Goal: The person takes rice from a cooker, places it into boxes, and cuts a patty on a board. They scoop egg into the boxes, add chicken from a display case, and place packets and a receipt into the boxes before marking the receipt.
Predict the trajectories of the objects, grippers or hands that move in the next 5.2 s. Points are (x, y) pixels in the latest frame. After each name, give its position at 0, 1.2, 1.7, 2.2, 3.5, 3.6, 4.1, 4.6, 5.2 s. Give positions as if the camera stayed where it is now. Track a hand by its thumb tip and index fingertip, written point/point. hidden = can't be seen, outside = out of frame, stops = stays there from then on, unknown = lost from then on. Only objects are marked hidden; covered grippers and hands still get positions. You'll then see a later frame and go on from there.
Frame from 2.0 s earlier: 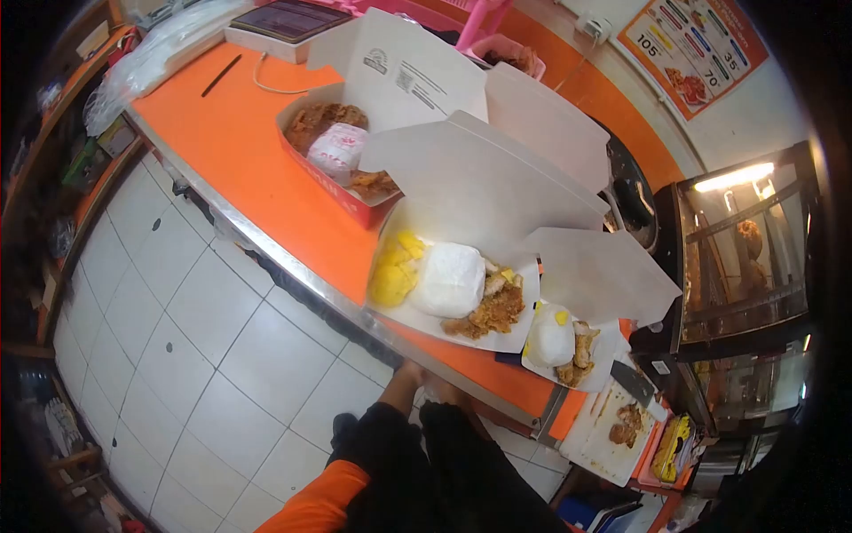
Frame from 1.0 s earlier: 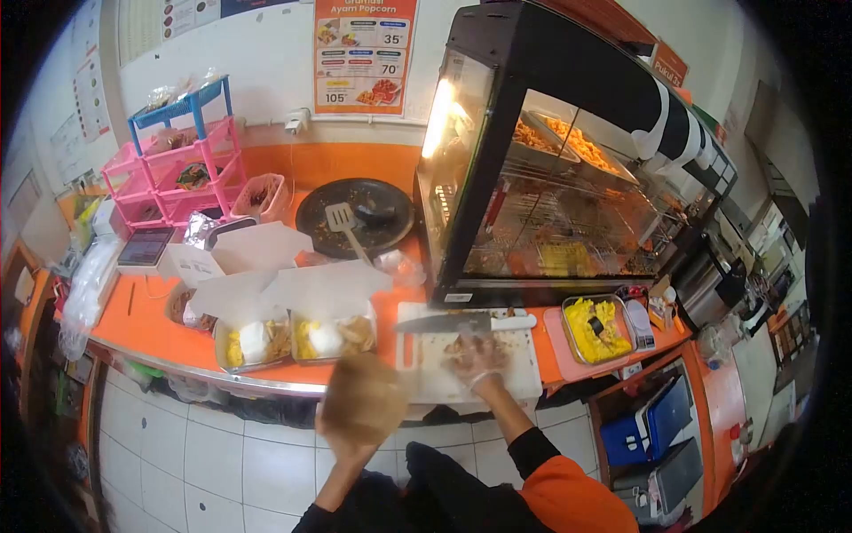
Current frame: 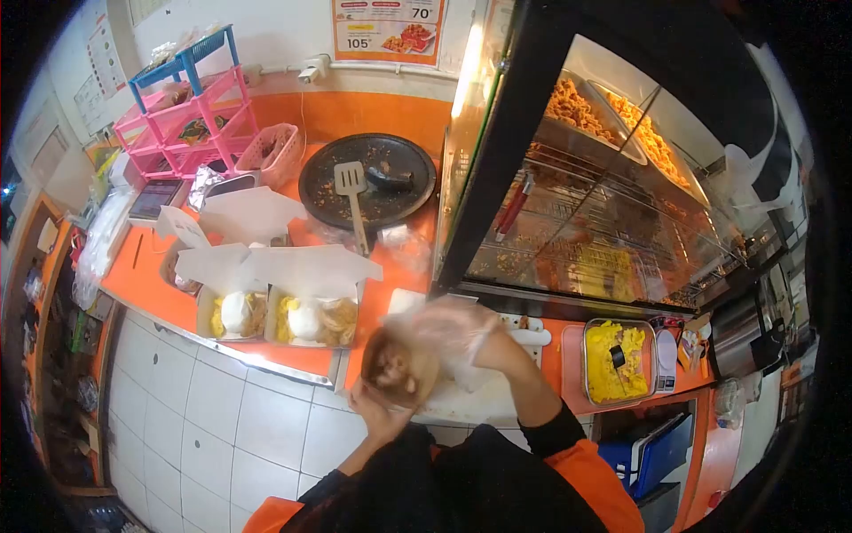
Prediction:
fried chicken patty: hidden (737, 234) (736, 237) (736, 240) (485, 369) stops
white-handled knife: (513, 334) (513, 334) (513, 334) (513, 334) (497, 344) (503, 358) (492, 360) (488, 358) (476, 371)

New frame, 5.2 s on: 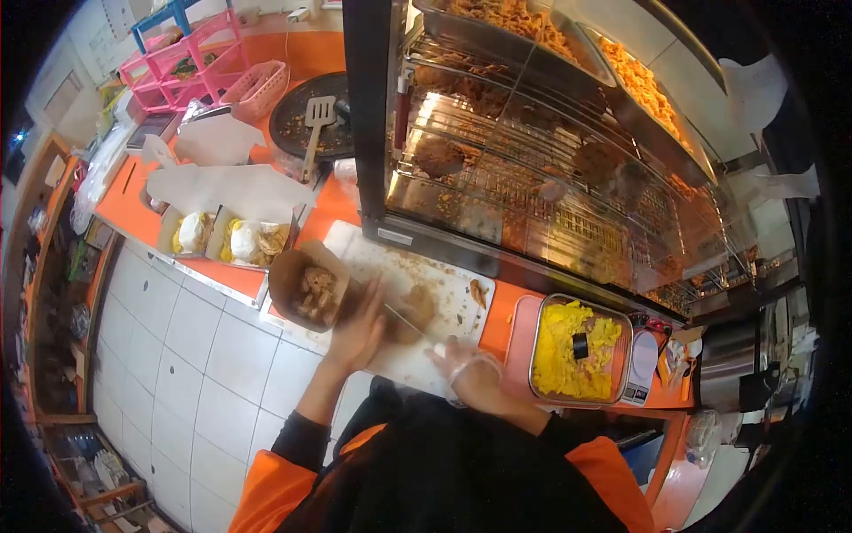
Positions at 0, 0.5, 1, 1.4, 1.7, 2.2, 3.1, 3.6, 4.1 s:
white-handled knife: (407, 322) (444, 321) (464, 322) (425, 305) (415, 305) (421, 307) (313, 338) stops
left hand: (382, 319)/(381, 282) (397, 318)/(395, 296) (421, 315)/(405, 296) (394, 305)/(395, 265) (384, 311)/(378, 269) (369, 337)/(376, 307) (310, 383)/(311, 373) (319, 375)/(321, 364) (309, 372)/(310, 363)
right hand: (427, 364)/(445, 351) (477, 379)/(474, 366) (486, 374)/(478, 358) (446, 357)/(457, 343) (440, 341)/(454, 334) (469, 311)/(483, 299) (399, 322)/(397, 291) (398, 319)/(390, 302) (288, 271)/(282, 261)

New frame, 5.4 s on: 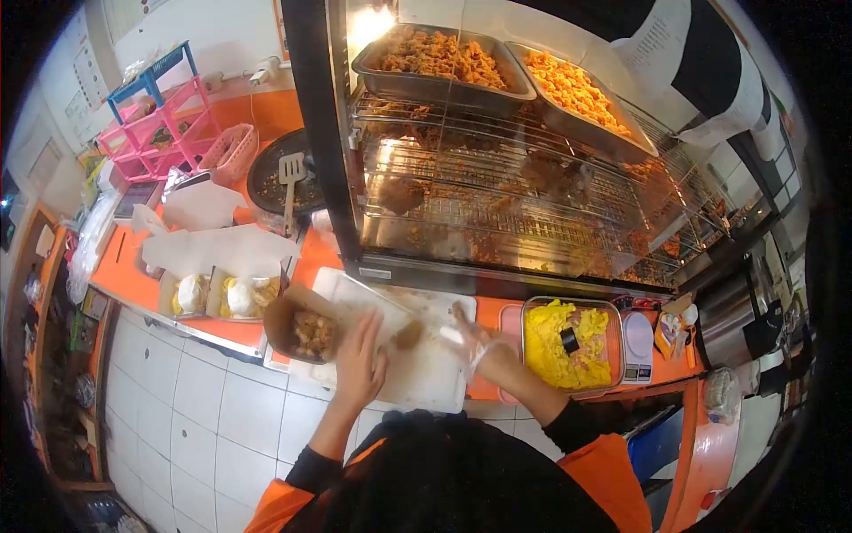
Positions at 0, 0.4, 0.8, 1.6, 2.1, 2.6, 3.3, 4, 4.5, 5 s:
white-handled knife: (406, 310) (413, 322) (406, 319) (389, 308) (415, 302) stops
sliding glass door: hidden hidden hidden hidden hidden hidden (626, 202) (654, 211) (662, 213) (696, 224)
left hand: (379, 349)/(381, 317) (386, 322)/(383, 289) (385, 316)/(381, 282) (384, 352)/(370, 326) (391, 330)/(385, 323) (471, 367)/(478, 348) (501, 337)/(494, 318) (439, 408)/(432, 396) (656, 210)/(679, 166) (763, 105)/(744, 74)
right hand: (449, 347)/(452, 325) (437, 355)/(449, 352) (432, 365)/(442, 347) (426, 344)/(428, 335) (434, 314)/(440, 302) (505, 383)/(491, 366) (692, 235)/(697, 236) (716, 250)/(716, 253) (731, 258)/(730, 259) (698, 242)/(694, 243)

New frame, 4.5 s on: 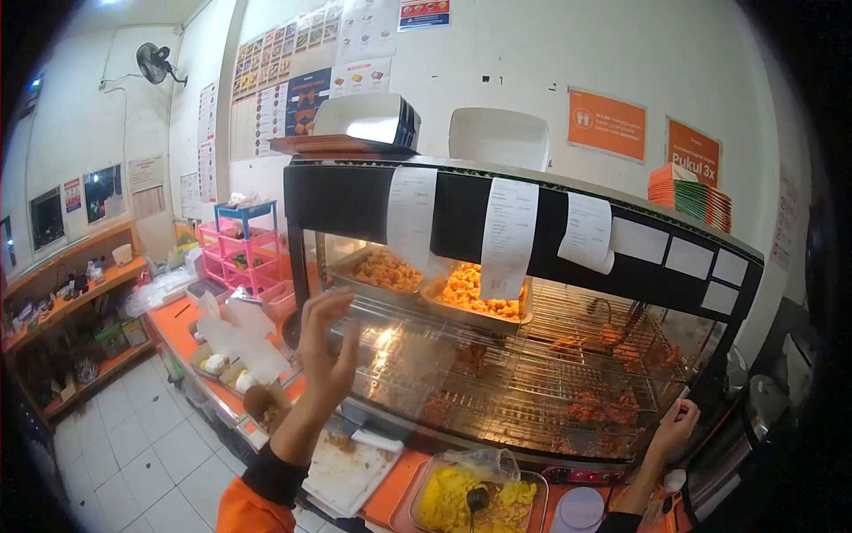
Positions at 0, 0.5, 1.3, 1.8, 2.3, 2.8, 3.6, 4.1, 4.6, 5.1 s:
brown paper food box: (266, 405) (266, 405) (266, 405) (284, 402) (185, 307) (186, 312) (178, 299) stops
chopped chicken pieces: hidden hidden hidden (287, 412) (183, 313) (188, 317) hidden hidden hidden hidden
short paper receipt: (587, 233) (587, 233) (241, 365) (190, 332) (142, 328) (182, 329) (159, 320) (169, 309) (179, 298) (189, 288)
long paper receipt: (507, 239) (507, 239) hidden hidden hidden hidden hidden hidden (505, 224) (196, 315)
red meal box with chicken and wrapped rice: hidden hidden (201, 330) (201, 330) (201, 330) (201, 330) (185, 323) stops
left hand: (357, 326)/(350, 301) (490, 231)/(502, 215) (237, 362)/(242, 349) (185, 332)/(188, 329) (138, 327)/(140, 329) (189, 328)/(182, 324) (160, 312)/(160, 312) (192, 289)/(195, 287) (180, 290)/(180, 284) (175, 312)/(194, 299)
right hand: (682, 401)/(683, 403) (579, 391)/(581, 394) (274, 411)/(296, 403) (308, 415)/(310, 415) (195, 296)/(196, 300) (185, 304)/(195, 305) (192, 296)/(197, 292) (194, 258)/(203, 252) (454, 202)/(498, 229) (182, 321)/(187, 311)

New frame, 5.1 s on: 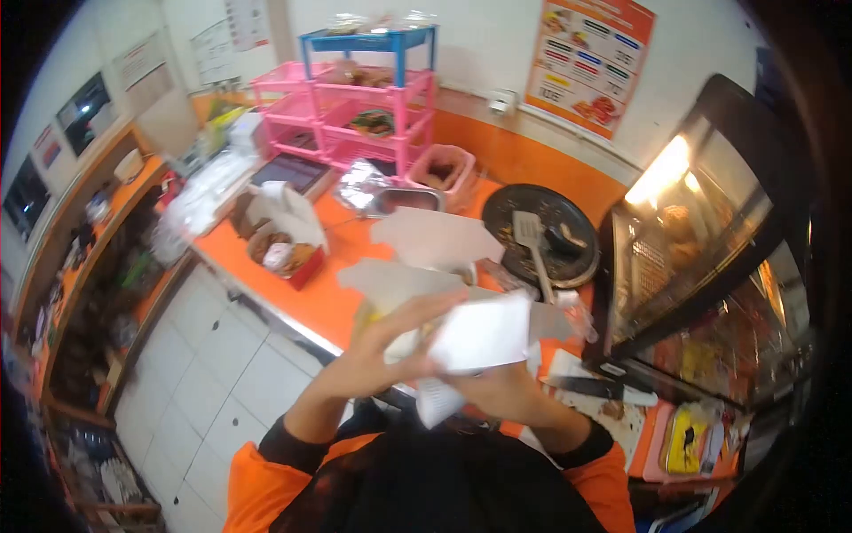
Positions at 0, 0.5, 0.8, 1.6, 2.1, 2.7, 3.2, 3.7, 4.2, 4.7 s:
long paper receipt: (477, 340) (315, 249) (252, 199) (212, 153) (200, 150) (212, 153) (206, 150) (233, 156) (296, 216) (357, 185)
green sauce packet: hidden hidden hidden hidden hidden hidden hidden (291, 176) (409, 319) (398, 317)
green sauce packet: hidden hidden hidden hidden hidden hidden hidden (266, 196) (335, 257) (384, 217)
green sauce packet: hidden hidden hidden hidden hidden hidden hidden (270, 154) (403, 310) (471, 329)
left hand: (442, 376)/(455, 298) (242, 230)/(317, 217) (248, 175)/(273, 168) (201, 141)/(221, 134) (188, 145)/(208, 136) (198, 144)/(219, 135) (192, 136)/(218, 130) (245, 174)/(260, 157) (316, 239)/(315, 227) (375, 217)/(375, 196)
right hand: (436, 368)/(441, 337) (305, 266)/(307, 255) (247, 218)/(253, 217) (330, 166)/(339, 167) (302, 148)/(318, 143) (314, 139)/(314, 131) (294, 147)/(292, 142) (252, 167)/(263, 154) (396, 313)/(400, 293) (469, 328)/(474, 301)

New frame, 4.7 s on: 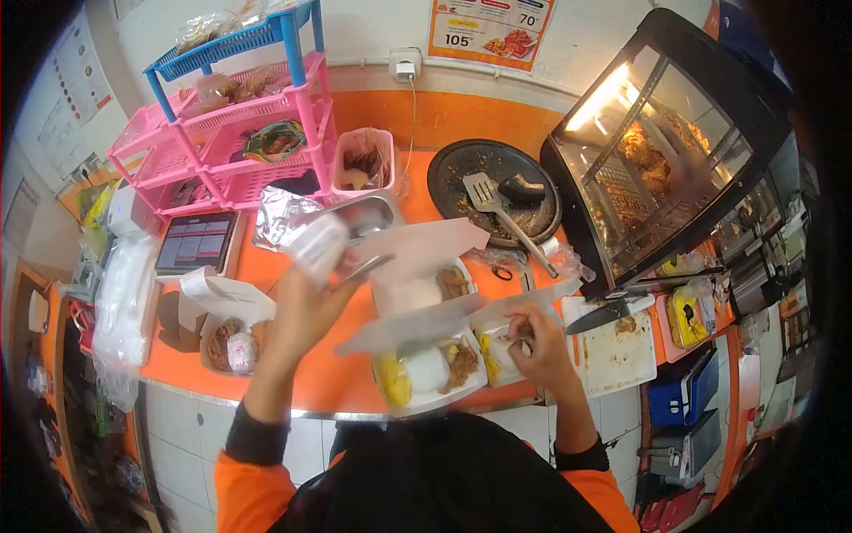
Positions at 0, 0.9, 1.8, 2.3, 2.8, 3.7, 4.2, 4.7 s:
long paper receipt: (317, 249) (239, 238) (104, 285) (108, 271) (145, 280) (147, 288) (101, 273) (177, 158)
green sauce packet: (359, 266) (395, 306) (395, 306) (395, 306) (395, 306) hidden hidden hidden
orange sauce packet: hidden hidden (175, 109) (166, 118) (332, 220) (386, 303) stops
brown sauce packet: hidden hidden (290, 7) (290, 7) (290, 7) (290, 7) (290, 7) (272, 13)
left hand: (362, 280)/(349, 253) (190, 198)/(264, 187) (75, 264)/(96, 232) (81, 251)/(106, 219) (111, 249)/(140, 222) (110, 258)/(141, 227) (88, 250)/(111, 220) (184, 178)/(183, 161)
right hand: (514, 343)/(511, 317) (459, 249)/(455, 238) (182, 121)/(187, 115) (180, 106)/(184, 103) (347, 214)/(361, 206) (354, 250)/(373, 261) (201, 4)/outside (244, 12)/(258, 7)

